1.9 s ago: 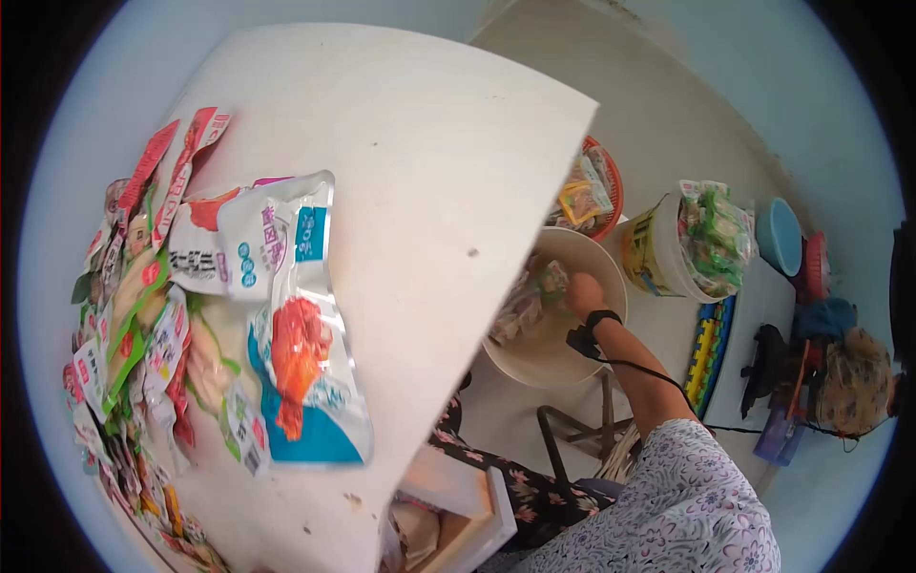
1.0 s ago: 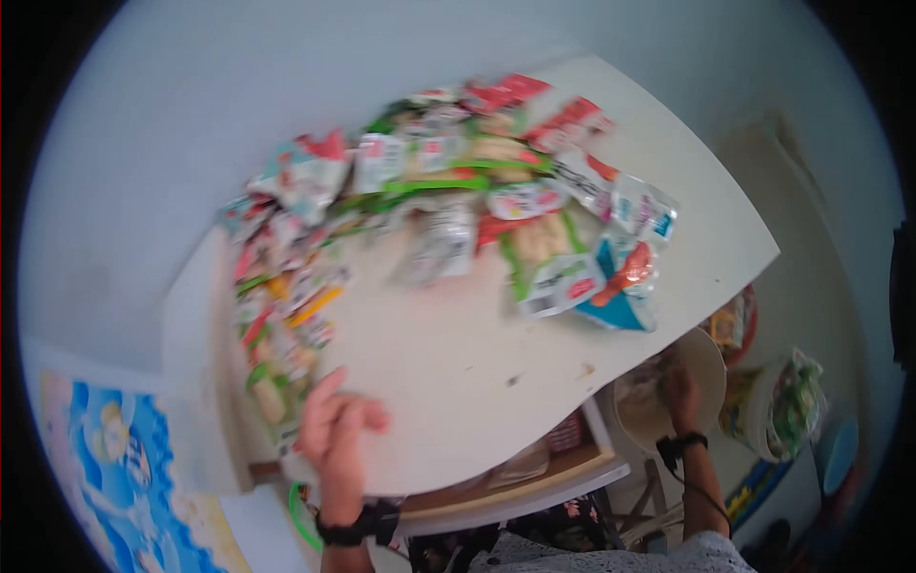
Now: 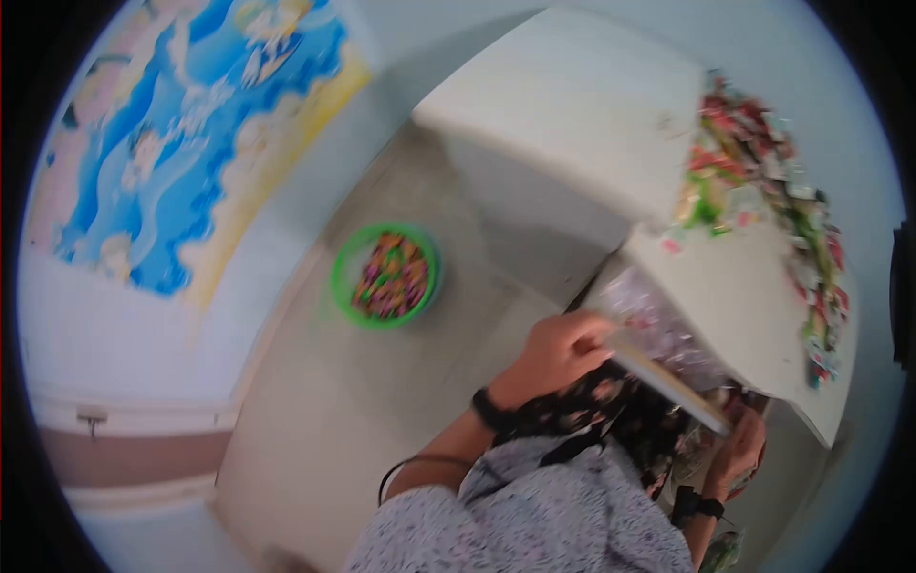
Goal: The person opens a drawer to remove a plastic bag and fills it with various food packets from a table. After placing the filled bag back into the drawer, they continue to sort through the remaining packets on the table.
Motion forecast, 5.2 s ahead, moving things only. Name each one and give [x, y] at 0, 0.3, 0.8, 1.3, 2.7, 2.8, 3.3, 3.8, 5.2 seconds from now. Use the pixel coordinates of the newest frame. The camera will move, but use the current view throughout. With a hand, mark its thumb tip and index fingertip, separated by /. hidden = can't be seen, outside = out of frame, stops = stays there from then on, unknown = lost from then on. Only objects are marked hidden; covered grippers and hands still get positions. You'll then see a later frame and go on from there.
clear zip plastic bag: hidden hidden hidden [632, 294] [711, 321] [741, 337] [776, 394] [760, 365] [757, 326]
left hand: [603, 351]/[606, 329] [607, 351]/[614, 326] [611, 359]/[618, 340] [615, 361]/[627, 337] [698, 331]/[705, 327] [725, 352]/[740, 346] [769, 417]/[802, 330] [721, 351]/[725, 337] [756, 309]/[775, 287]
right hand: [745, 416]/[743, 409] [749, 414]/[741, 409] [747, 416]/[741, 413] [753, 414]/[748, 412] [750, 417]/[753, 413] [758, 419]/[764, 409] [788, 397]/[782, 394] [785, 383]/[781, 379] [781, 331]/[787, 336]

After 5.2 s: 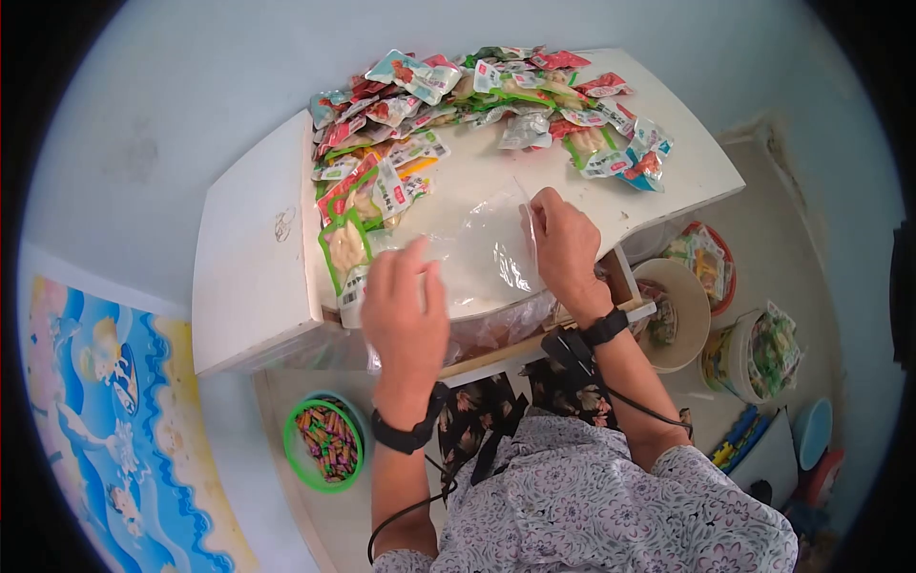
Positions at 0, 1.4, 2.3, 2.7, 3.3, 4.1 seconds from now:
clear zip plastic bag: [472, 261] [476, 228] [476, 228] [476, 228] [476, 228] [475, 237]
green-edged food packet: [594, 150] [594, 150] [594, 150] [597, 158] [608, 205] [618, 230]
left hand: [432, 270]/[420, 239] [506, 271]/[457, 221] [525, 260]/[493, 211] [523, 260]/[491, 214] [550, 255]/[523, 218] [529, 263]/[520, 261]
right hand: [529, 213]/[540, 209] [527, 217]/[515, 198] [647, 175]/[644, 161] [625, 189]/[614, 178] [642, 226]/[652, 232] [671, 244]/[672, 229]

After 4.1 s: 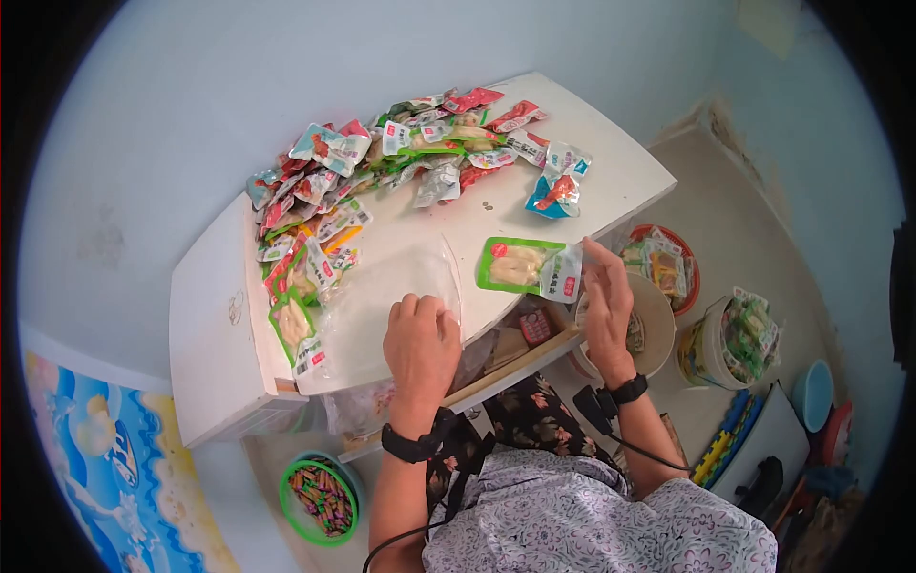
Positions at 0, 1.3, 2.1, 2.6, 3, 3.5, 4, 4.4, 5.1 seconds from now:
clear zip plastic bag: [394, 301] [413, 297] [405, 309] [398, 309] [409, 306] [390, 323] [399, 305] [393, 312] [420, 313]
green-edged food packet: [528, 268] [408, 323] [358, 351] stops
green-edged food packet: [296, 332] [296, 332] [296, 332] [302, 329] [308, 325] [496, 269] [535, 283] [520, 289] [411, 303]
left hand: [448, 317]/[439, 316] [460, 313]/[458, 309] [345, 310]/[315, 294] [308, 333]/[274, 299] [302, 350]/[256, 317] [425, 341]/[374, 298] [459, 326]/[442, 316] [460, 333]/[457, 332] [503, 341]/[502, 332]
right hand: [589, 269]/[588, 253] [470, 322]/[460, 320] [466, 300]/[451, 293] [462, 306]/[451, 300] [488, 286]/[485, 278] [534, 295]/[531, 287] [565, 286]/[562, 283] [557, 286]/[552, 285] [461, 287]/[458, 276]

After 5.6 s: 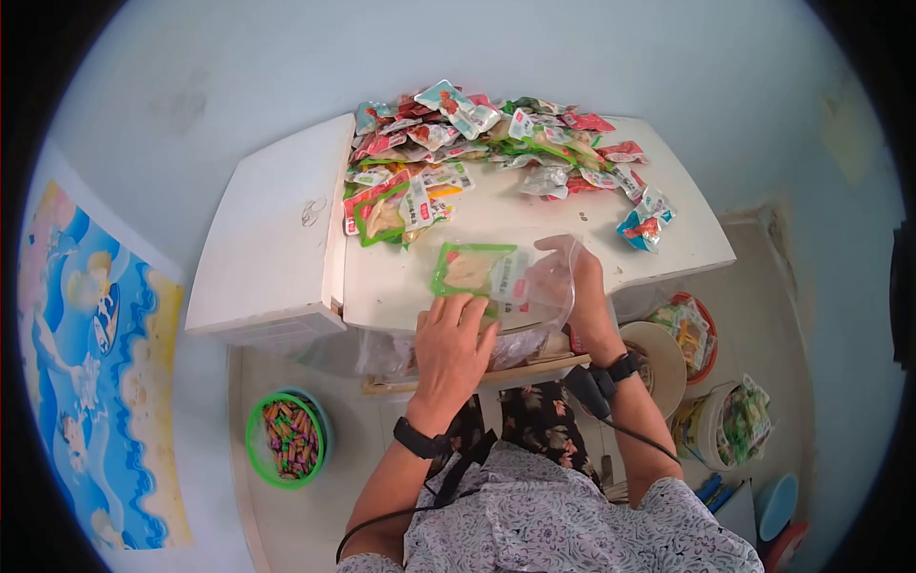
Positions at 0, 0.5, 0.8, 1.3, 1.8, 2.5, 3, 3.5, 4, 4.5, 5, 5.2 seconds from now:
clear zip plastic bag: [504, 276] [495, 271] [489, 268] [491, 269] [498, 268] [510, 265] [501, 265] [499, 277] [484, 289] [494, 278] stops
green-edged food packet: [479, 271] [479, 250] [479, 250] [479, 250] [479, 250] [479, 250] [479, 250] [479, 250] [468, 253] stops
green-edged food packet: [394, 211] [394, 211] [394, 211] [404, 202] [401, 211] [630, 267] [598, 266] [485, 292] [474, 299] [476, 288] [474, 284] [468, 280]
left hand: [494, 327]/[485, 301] [504, 322]/[483, 268] [509, 316]/[482, 262] [401, 221]/[395, 164] [403, 199]/[405, 184] [522, 261]/[504, 247] [555, 280]/[542, 281] [569, 287]/[563, 280] [446, 292]/[406, 260] [458, 278]/[423, 235] [448, 276]/[418, 239] [445, 276]/[418, 239]
right hand: [531, 274]/[541, 247] [539, 264]/[540, 251] [535, 281]/[524, 265] [553, 276]/[546, 264] [559, 266]/[558, 261] [661, 268]/[654, 269] [625, 268]/[624, 270] [540, 279]/[535, 288] [529, 301]/[532, 308] [562, 267]/[565, 276] [596, 161]/[598, 151] [585, 152]/[584, 143]

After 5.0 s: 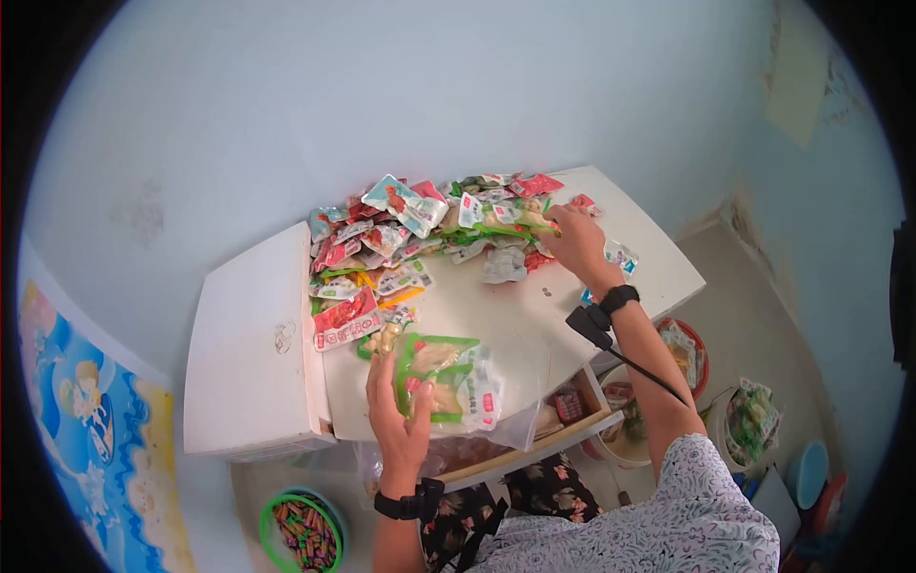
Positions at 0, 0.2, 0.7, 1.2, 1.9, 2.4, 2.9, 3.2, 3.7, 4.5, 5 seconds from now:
clear zip plastic bag: [465, 384] [465, 380] [464, 390] [464, 383] [489, 379] [492, 381] [488, 383] [492, 371] [493, 370] [492, 371] [488, 376]
green-edged food packet: [449, 400] [442, 398] [440, 410] [471, 415] [471, 415] [471, 415] [471, 415] [471, 415] [471, 415] [489, 399] [485, 398]
green-edged food packet: [527, 222] [516, 216] [528, 325] [536, 398] [604, 373] [564, 387] [468, 367] [466, 359] [463, 357] [474, 352] [468, 350]
left hand: [425, 387]/[390, 355] [422, 387]/[390, 355] [414, 387]/[398, 360] [511, 422]/[506, 397] [538, 402]/[518, 391] [535, 408]/[532, 405] [564, 408]/[561, 405] [508, 419]/[480, 374] [463, 394]/[455, 346] [473, 360]/[449, 342] [443, 368]/[415, 347]
right hand: [548, 233]/[549, 221] [536, 224]/[534, 215] [541, 305]/[540, 296] [555, 344]/[537, 334] [639, 363]/[635, 363] [596, 369]/[588, 367] [504, 363]/[502, 350] [522, 360]/[517, 327] [518, 367]/[521, 331] [517, 402]/[515, 392] [520, 399]/[517, 376]

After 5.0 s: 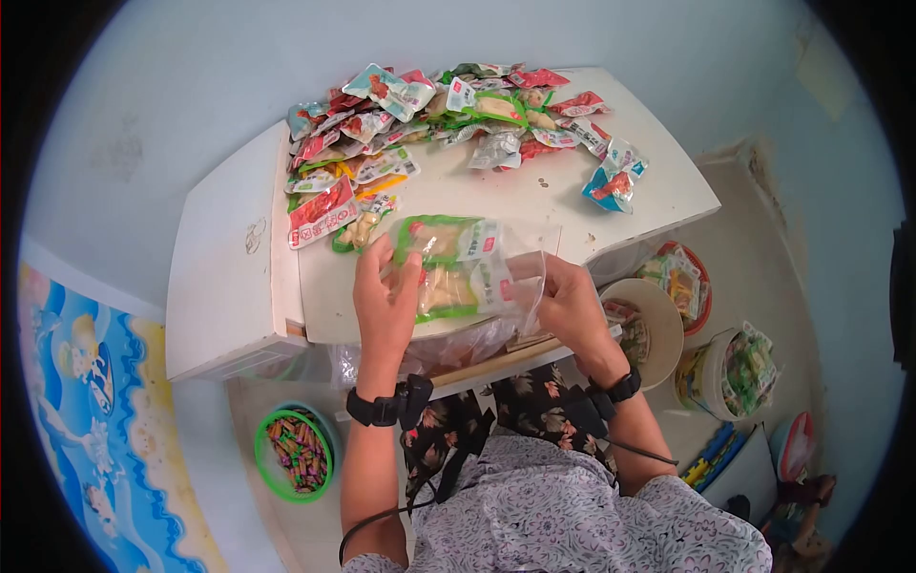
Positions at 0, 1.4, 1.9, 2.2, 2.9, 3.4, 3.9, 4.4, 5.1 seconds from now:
clear zip plastic bag: [469, 269] [454, 259] [454, 253] [454, 255] [455, 258] [455, 264] [454, 263] [454, 263] [439, 265]
green-edged food packet: [449, 241] [425, 236] stops
green-edged food packet: [485, 103] [485, 103] [485, 103] [482, 99] [520, 93] [585, 240] [578, 280] [560, 228] [534, 230]
right hand: [505, 298]/[503, 271] [520, 252]/[498, 235] [537, 106]/[535, 105] [506, 92]/[488, 75] [534, 71]/[528, 65] [622, 226]/[630, 221] [621, 269]/[616, 266] [593, 234]/[588, 224] [563, 235]/[556, 217]

